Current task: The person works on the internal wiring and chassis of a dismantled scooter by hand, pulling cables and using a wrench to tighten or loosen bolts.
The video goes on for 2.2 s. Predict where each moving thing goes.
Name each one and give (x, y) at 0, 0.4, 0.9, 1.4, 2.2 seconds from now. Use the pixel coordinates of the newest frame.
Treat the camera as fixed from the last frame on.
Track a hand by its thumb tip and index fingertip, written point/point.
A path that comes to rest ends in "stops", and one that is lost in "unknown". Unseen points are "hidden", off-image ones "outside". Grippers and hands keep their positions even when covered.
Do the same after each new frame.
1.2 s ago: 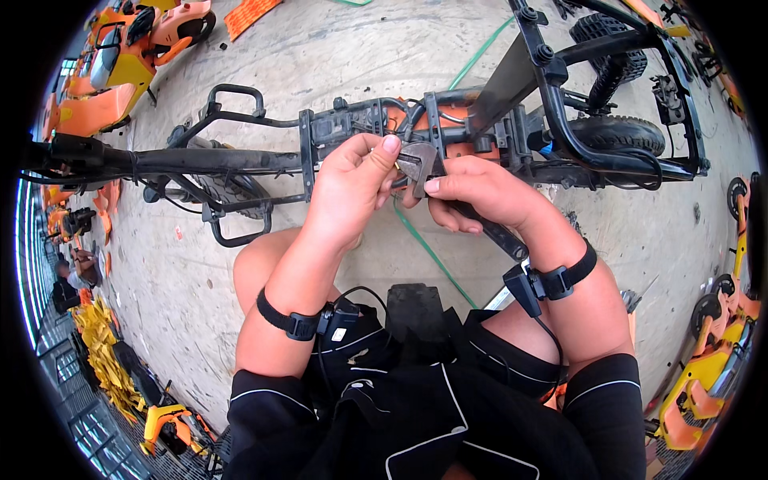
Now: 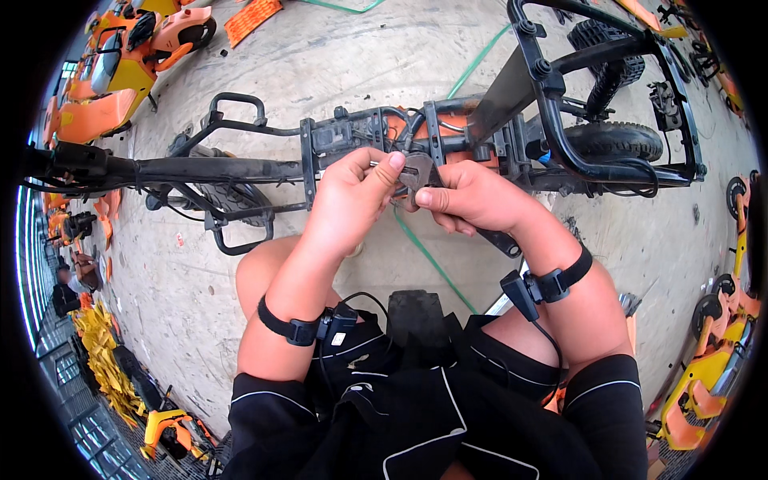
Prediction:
adjustable wrench with black handle: (461, 209) (464, 213) (468, 211) (466, 194) (456, 186)
left hand: (399, 156)/(398, 177) (403, 160)/(401, 179) (417, 156)/(411, 164) (421, 136)/(415, 148) (414, 133)/(408, 145)
right hand: (416, 194)/(425, 213) (421, 192)/(436, 213) (433, 184)/(439, 201) (436, 165)/(444, 181) (427, 162)/(438, 177)

